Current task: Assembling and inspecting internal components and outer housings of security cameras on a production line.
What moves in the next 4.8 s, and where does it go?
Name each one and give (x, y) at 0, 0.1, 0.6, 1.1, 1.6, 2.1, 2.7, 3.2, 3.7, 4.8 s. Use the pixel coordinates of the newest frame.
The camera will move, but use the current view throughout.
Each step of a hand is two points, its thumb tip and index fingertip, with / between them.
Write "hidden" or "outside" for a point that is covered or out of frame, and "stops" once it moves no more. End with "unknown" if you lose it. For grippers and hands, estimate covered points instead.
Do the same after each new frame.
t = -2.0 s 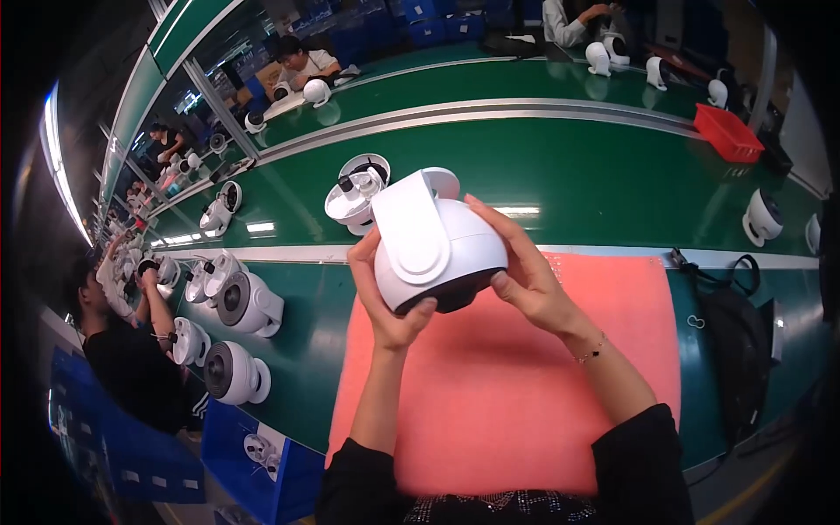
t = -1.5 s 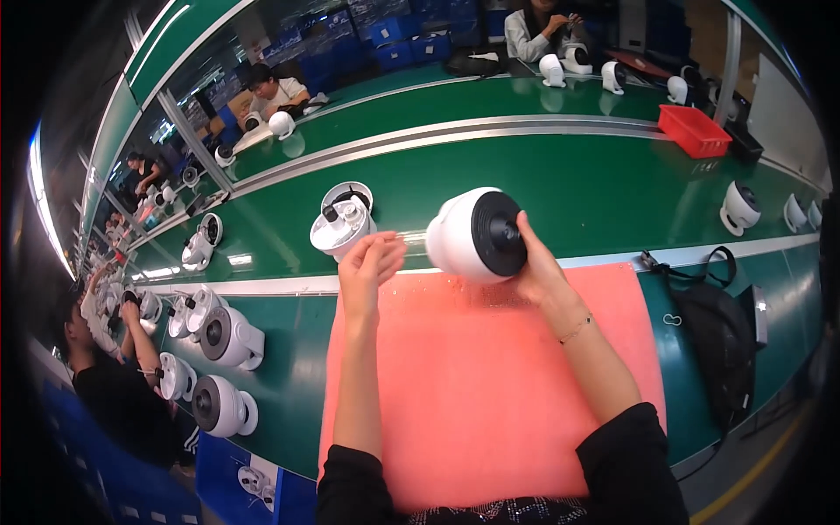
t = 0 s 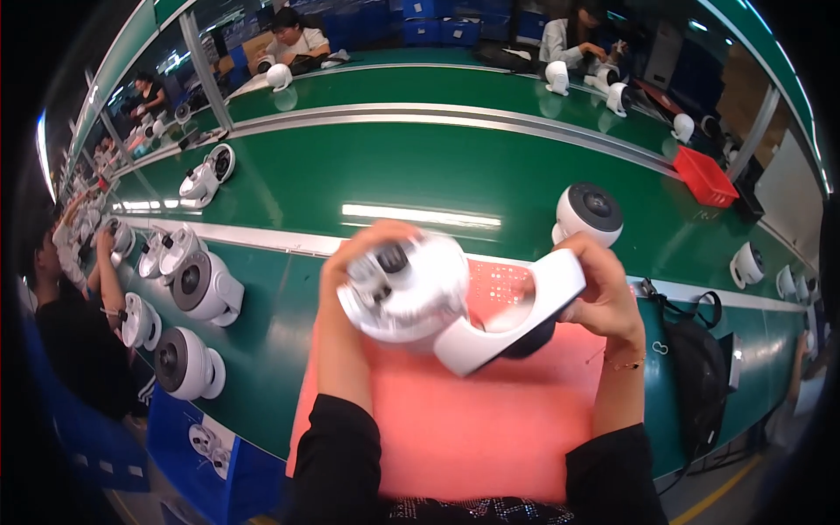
white dome security camera with black face: (440, 299) (456, 337) (459, 379) (462, 380) (455, 382) (445, 384) (427, 372) (435, 370) (406, 280) (386, 286)
left hand: (396, 247)/(408, 239) (453, 313)/(467, 305) (425, 328)/(419, 328) (435, 405)/(402, 406) (431, 389)/(394, 410) (423, 394)/(384, 407) (438, 412)/(398, 342) (423, 404)/(383, 302) (307, 277)/(348, 236) (303, 298)/(349, 230)
right hand: (538, 316)/(546, 272) (527, 337)/(513, 288) (513, 365)/(500, 332) (479, 340)/(509, 342) (472, 325)/(495, 324) (470, 434)/(433, 390) (430, 364)/(438, 314) (439, 364)/(445, 290) (396, 343)/(457, 233) (404, 338)/(429, 236)

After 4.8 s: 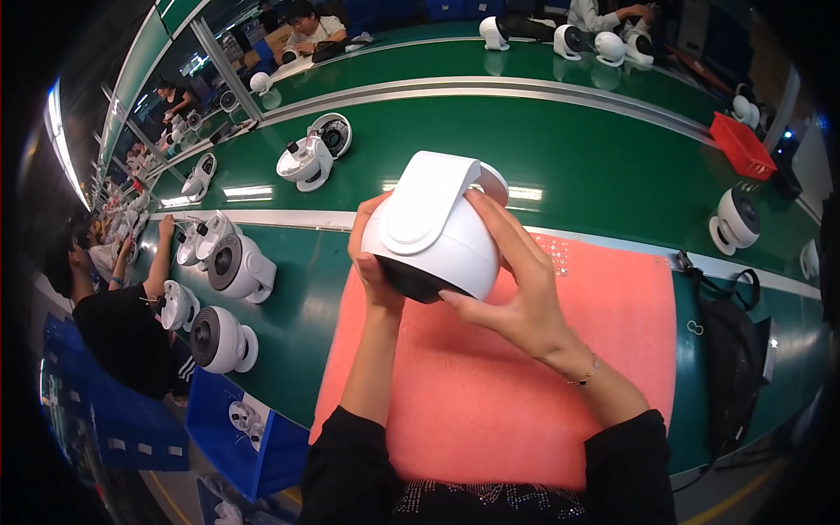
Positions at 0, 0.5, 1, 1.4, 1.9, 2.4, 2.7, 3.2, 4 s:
white dome security camera with black face: (433, 232) (537, 205) (488, 202) (523, 174) (688, 222) stops
left hand: (350, 258)/(393, 196) (439, 215)/(460, 193) (429, 219)/(438, 194) (345, 207)/(437, 180) (340, 230)/(458, 187) (410, 240)/(488, 233) (416, 232)/(498, 256) (394, 242)/(486, 253) (431, 223)/(449, 224)
right hand: (450, 296)/(473, 194) (573, 172)/(532, 177) (552, 179)/(501, 187) (569, 172)/(558, 172) (586, 172)/(635, 177) (415, 316)/(429, 306) (440, 274)/(432, 288) (441, 331)/(421, 301) (465, 273)/(440, 253)

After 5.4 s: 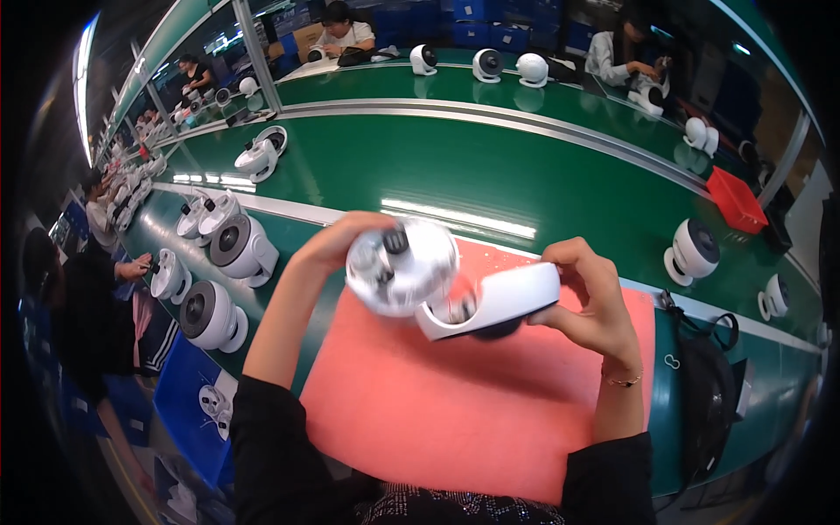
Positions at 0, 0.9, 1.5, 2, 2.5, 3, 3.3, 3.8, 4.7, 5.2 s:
white dome security camera with black face: (440, 282) (411, 365) (418, 373) (417, 364) (423, 368) (413, 367) (411, 365) (411, 342) (432, 234) (478, 221)
left hand: (392, 225)/(406, 232) (427, 416)/(395, 390) (418, 458)/(406, 420) (423, 414)/(391, 389) (411, 410)/(371, 405) (411, 406)/(371, 399) (403, 410)/(359, 403) (427, 407)/(392, 324) (331, 285)/(368, 240) (406, 264)/(416, 225)
right hand: (523, 313)/(530, 269) (458, 362)/(457, 335) (464, 351)/(472, 344) (448, 346)/(471, 346) (448, 331)/(485, 342) (445, 414)/(408, 387) (432, 387)/(417, 327) (423, 383)/(439, 307) (425, 339)/(467, 227) (475, 279)/(487, 218)

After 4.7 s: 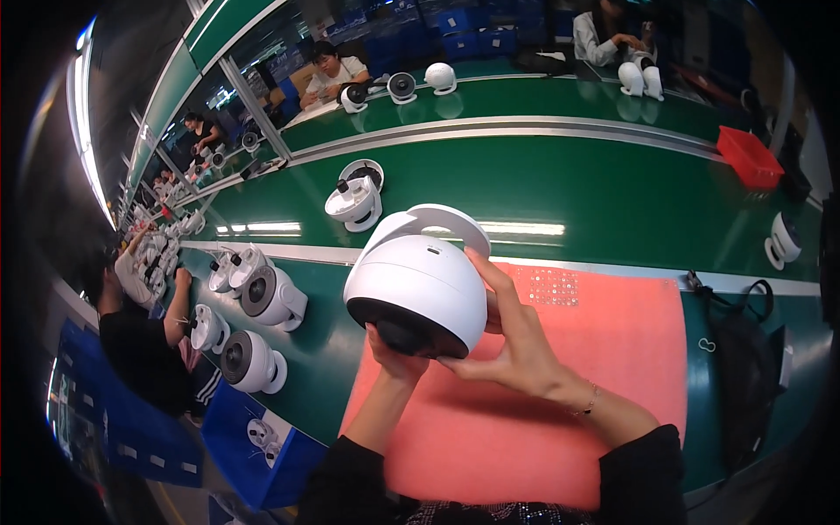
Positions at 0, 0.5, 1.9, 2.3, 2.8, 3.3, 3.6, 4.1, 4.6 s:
white dome security camera with black face: (417, 286) (466, 256) (652, 213) stops
white dome security camera with black face: (354, 197) (354, 197) (416, 221) (437, 270) (483, 393) (486, 404) (492, 402) (507, 395) (515, 394)
left hand: (356, 326)/(387, 274) (419, 297)/(428, 253) (339, 222)/(361, 227) (363, 243)/(388, 245) (503, 347)/(511, 347) (467, 442)/(447, 401) (484, 437)/(459, 388) (485, 410)/(439, 416) (489, 409)/(442, 414)
right hand: (446, 364)/(469, 253) (488, 299)/(495, 233) (526, 263)/(507, 225) (530, 271)/(538, 241) (493, 386)/(483, 357) (506, 408)/(528, 374) (505, 377)/(543, 367) (514, 349)/(554, 356) (518, 363)/(549, 351)

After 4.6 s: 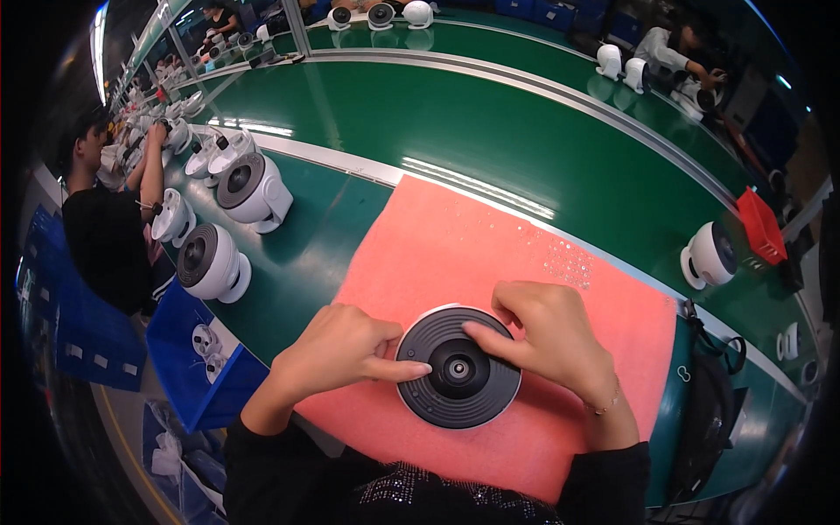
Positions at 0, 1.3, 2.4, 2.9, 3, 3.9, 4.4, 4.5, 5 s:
white dome security camera with black face: (458, 366) (504, 296) (645, 181) (652, 193) stops
left hand: (424, 372)/(372, 362) (459, 343)/(446, 241) (489, 301)/(495, 245) (495, 305)/(502, 252) (496, 304)/(500, 252) (434, 213)/(510, 235) (439, 214)/(512, 238) (449, 222)/(512, 244) (479, 260)/(519, 263)
right hand: (473, 329)/(511, 326) (485, 336)/(528, 200) (603, 197)/(589, 195) (562, 230)/(574, 224) (518, 257)/(528, 232) (444, 327)/(427, 295) (462, 302)/(445, 271) (457, 305)/(446, 271) (446, 318)/(456, 302)

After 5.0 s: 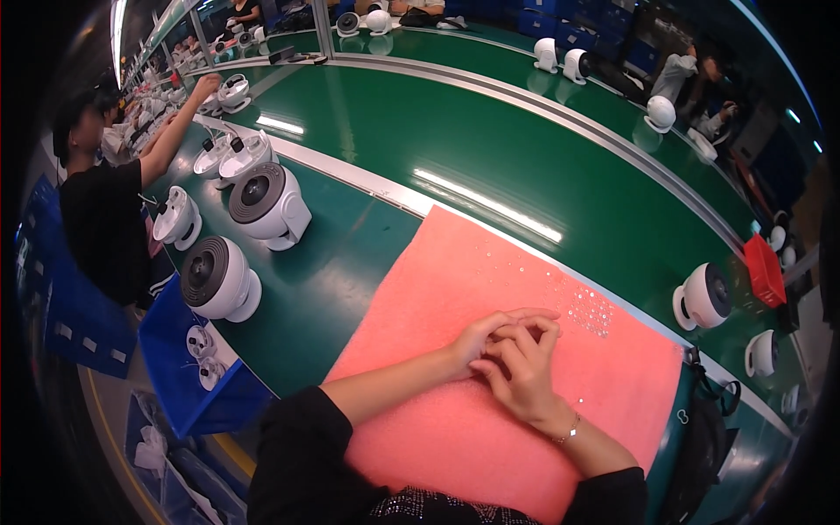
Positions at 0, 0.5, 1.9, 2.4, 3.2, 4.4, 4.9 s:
white dome security camera with black face: (218, 278) (218, 278) (479, 355) (509, 376) (514, 428) (508, 433) (505, 429)
left hand: (515, 312)/(550, 313) (521, 317)/(549, 308) (471, 416)/(438, 303) (488, 465)/(438, 380) (471, 456)/(472, 444) (451, 435)/(450, 369) (492, 497)/(477, 456)
right hand: (475, 365)/(489, 352) (486, 354)/(503, 355) (485, 429)/(483, 295) (537, 458)/(508, 334) (552, 486)/(516, 422) (530, 455)/(491, 477) (526, 487)/(507, 489)

